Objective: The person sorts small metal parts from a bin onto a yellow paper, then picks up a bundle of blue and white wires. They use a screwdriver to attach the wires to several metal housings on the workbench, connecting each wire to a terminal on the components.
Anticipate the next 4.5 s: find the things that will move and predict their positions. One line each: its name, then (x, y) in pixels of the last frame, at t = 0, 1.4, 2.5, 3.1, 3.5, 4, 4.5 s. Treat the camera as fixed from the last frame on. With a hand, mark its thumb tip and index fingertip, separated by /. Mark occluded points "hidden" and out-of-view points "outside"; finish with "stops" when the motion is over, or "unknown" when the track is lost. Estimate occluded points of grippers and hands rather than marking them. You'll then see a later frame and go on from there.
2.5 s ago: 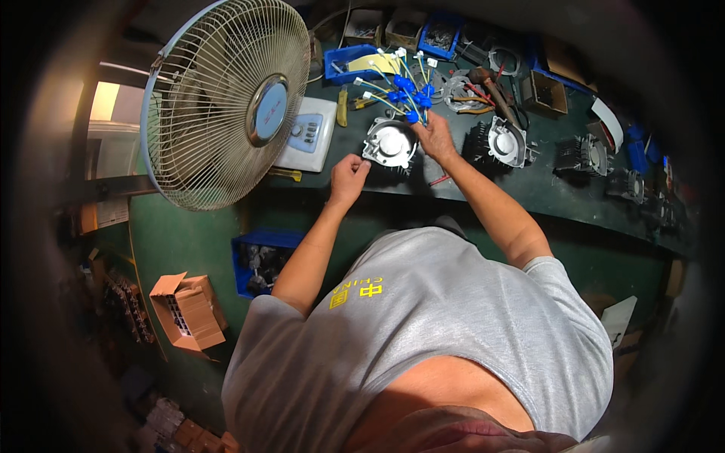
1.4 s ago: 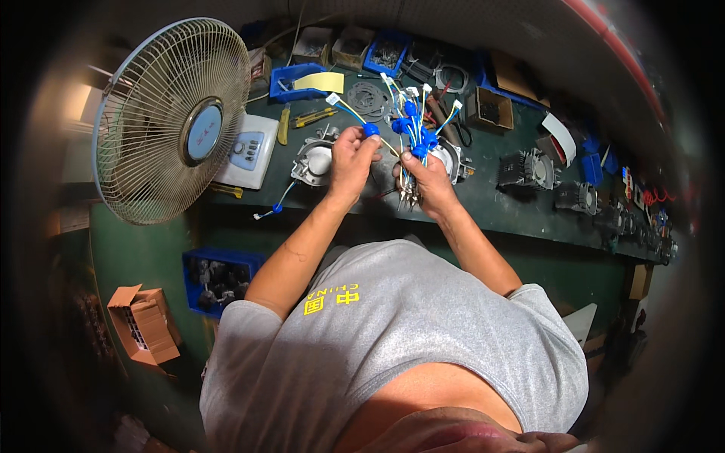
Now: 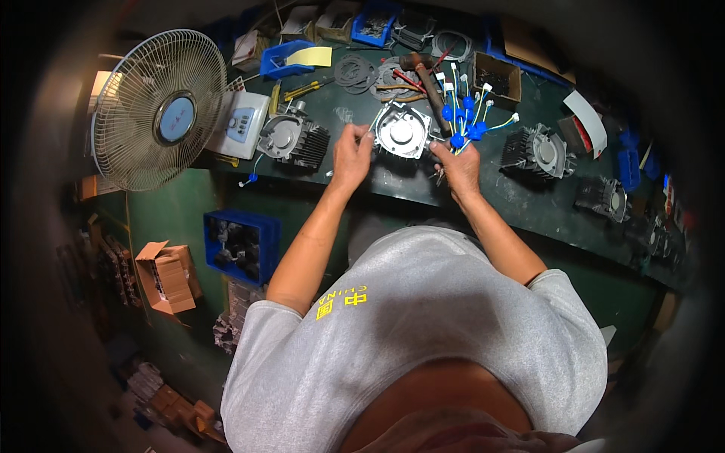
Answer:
bundle of wires with blue caps and white plugs: (462, 120) (441, 87) stops
single wire with blue cap: (370, 127) (360, 170) (369, 155) (358, 188) (360, 192) (334, 180) (358, 193)
left hand: (370, 133)/(363, 135) (362, 169)/(362, 170) (376, 154)/(370, 153) (375, 149)/(376, 156) (368, 146)/(375, 154) (376, 152)/(369, 154) (376, 152)/(376, 155)
right hand: (433, 143)/(442, 148) (425, 114)/(430, 108) stops

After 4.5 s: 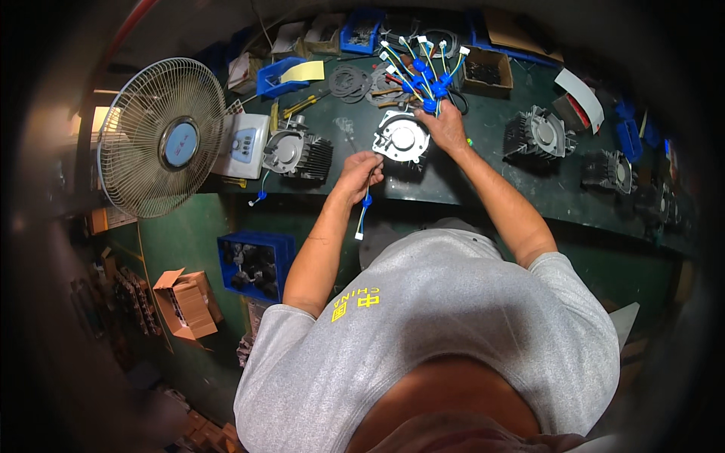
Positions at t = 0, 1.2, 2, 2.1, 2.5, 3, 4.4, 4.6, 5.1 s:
single wire with blue cap: (367, 199) (353, 196) (356, 195) (359, 198) (371, 164) (362, 196) (366, 201) stops

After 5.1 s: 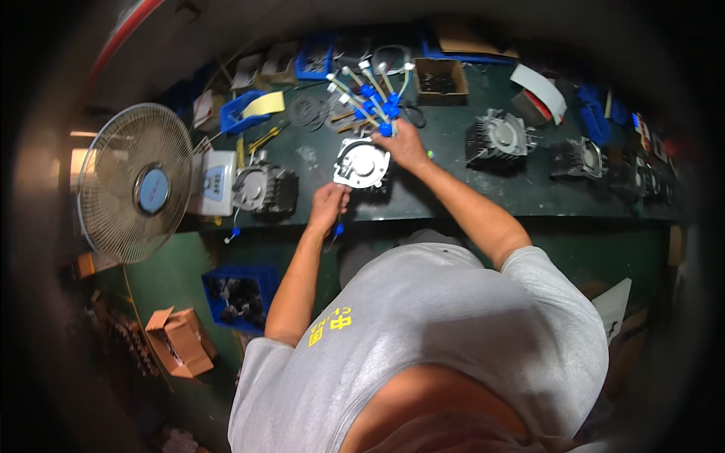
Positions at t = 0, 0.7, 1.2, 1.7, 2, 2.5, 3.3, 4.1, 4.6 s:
bundle of wires with blue caps and white plugs: (378, 108) (446, 142) (495, 198) (558, 148) (538, 128) (523, 115) stops
single wire with blue cap: hidden hidden (451, 202) (484, 153) (481, 134) (470, 166) (461, 195) (468, 189) (468, 210)
left hand: (344, 183)/(349, 191) (401, 173)/(416, 158) (452, 212)/(457, 207) (479, 159)/(477, 155) (484, 142)/(479, 145) (474, 173)/(473, 173) (463, 201)/(463, 197) (472, 191)/(472, 190) (473, 167)/(478, 174)
right hand: (376, 135)/(380, 127) (435, 167)/(433, 175) (485, 218)/(476, 222) (544, 160)/(535, 160) (528, 140)/(522, 141) (509, 130)/(511, 127) (510, 132)/(513, 132) stops

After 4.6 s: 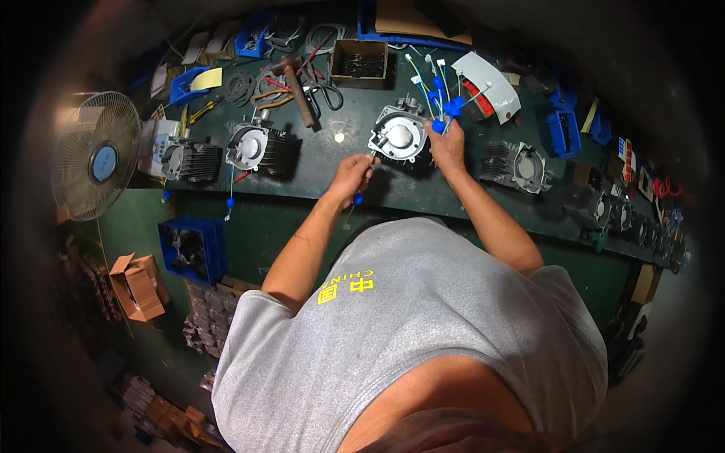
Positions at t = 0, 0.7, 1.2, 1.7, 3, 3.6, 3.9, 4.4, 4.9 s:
single wire with blue cap: (358, 199) (353, 196) (355, 197) (353, 196) (354, 198) (341, 200) (344, 198) (350, 196) (356, 193)

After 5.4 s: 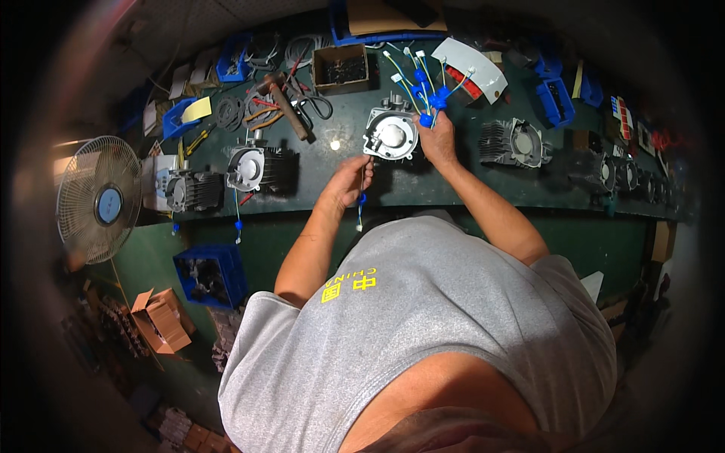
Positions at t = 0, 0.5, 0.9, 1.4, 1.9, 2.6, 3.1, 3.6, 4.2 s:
bundle of wires with blue caps and white plugs: (429, 96) (431, 96) (434, 99) (432, 97) (424, 95) (522, 147) (531, 144) (529, 145) (543, 139)
single wire with blue cap: (361, 198) (358, 202) (333, 197) (358, 196) (331, 205) (347, 195) stops
left hand: (368, 156)/(370, 161) (367, 156)/(372, 161) (376, 159)/(369, 164) (369, 156)/(371, 160) (365, 158)/(358, 158) (507, 157)/(504, 157) (515, 149)/(505, 139) (512, 148)/(496, 131) (524, 160)/(532, 151)
right hand: (414, 118)/(421, 113) (416, 117)/(422, 114) (419, 118)/(424, 115) (417, 117)/(422, 114) (414, 115)/(420, 112) (518, 169)/(507, 175) (526, 163)/(515, 167) (525, 164)/(511, 169) (535, 162)/(529, 160)

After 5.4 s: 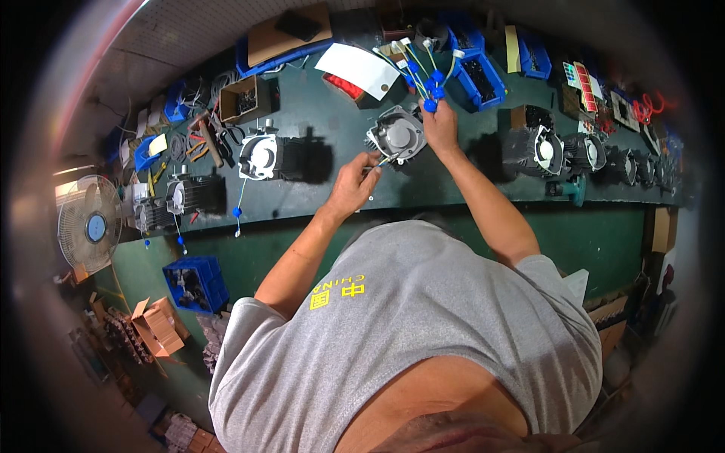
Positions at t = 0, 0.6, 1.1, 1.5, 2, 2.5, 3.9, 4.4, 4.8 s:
bundle of wires with blue caps and white plugs: (431, 86) (425, 86) (426, 86) (426, 86) (424, 83) (419, 83) (410, 82) stops
single wire with blue cap: (378, 166) (352, 153) (326, 178) (355, 144) (346, 171) (318, 165) (370, 156) (349, 180) (343, 179)
left hand: (378, 169)/(374, 166) (353, 154)/(350, 155) (358, 142)/(356, 147) (362, 144)/(356, 145) (366, 140)/(368, 149) (370, 149)/(364, 153) (376, 155)/(372, 162) (370, 153)/(368, 158) (359, 182)/(351, 167)

